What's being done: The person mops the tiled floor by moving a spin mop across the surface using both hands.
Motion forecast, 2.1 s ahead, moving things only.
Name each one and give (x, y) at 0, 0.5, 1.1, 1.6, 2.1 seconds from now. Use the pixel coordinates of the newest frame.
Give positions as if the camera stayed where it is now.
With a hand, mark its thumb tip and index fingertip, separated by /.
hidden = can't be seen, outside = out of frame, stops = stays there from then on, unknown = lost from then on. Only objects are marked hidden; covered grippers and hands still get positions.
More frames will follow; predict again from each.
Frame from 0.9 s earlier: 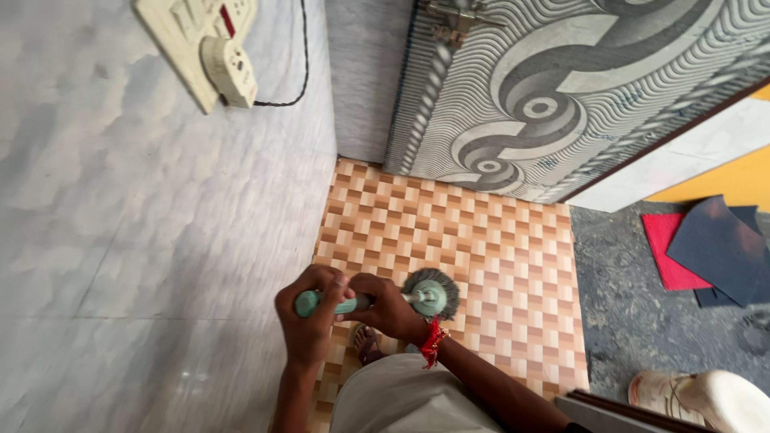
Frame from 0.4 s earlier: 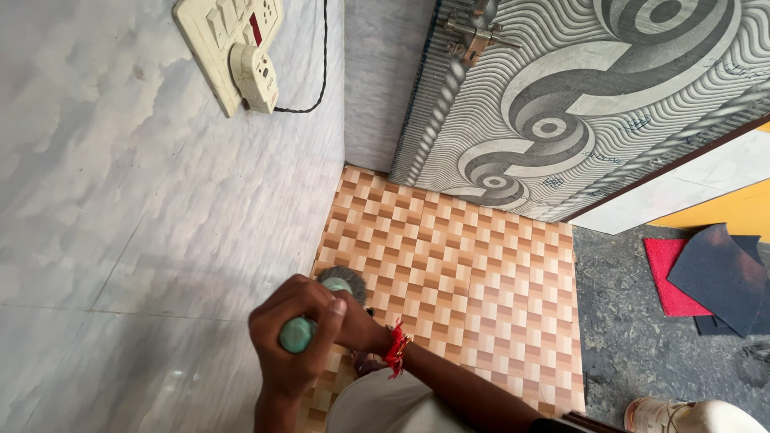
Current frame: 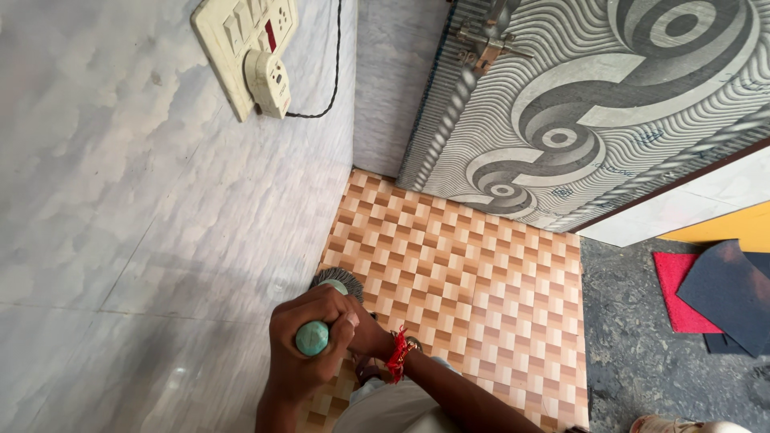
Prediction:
green spin mop with grey head: (330, 296) (356, 282) (396, 292) (453, 290) (496, 292)
left hand: (347, 316)/(331, 333) (355, 281)/(329, 298) (470, 273)/(453, 290) (568, 279)/(547, 286) (625, 271)/(607, 278)
right hand: (319, 326)/(327, 324) (311, 303)/(321, 296) (390, 299)/(388, 294) (454, 298)/(444, 284) (478, 296)/(473, 279)

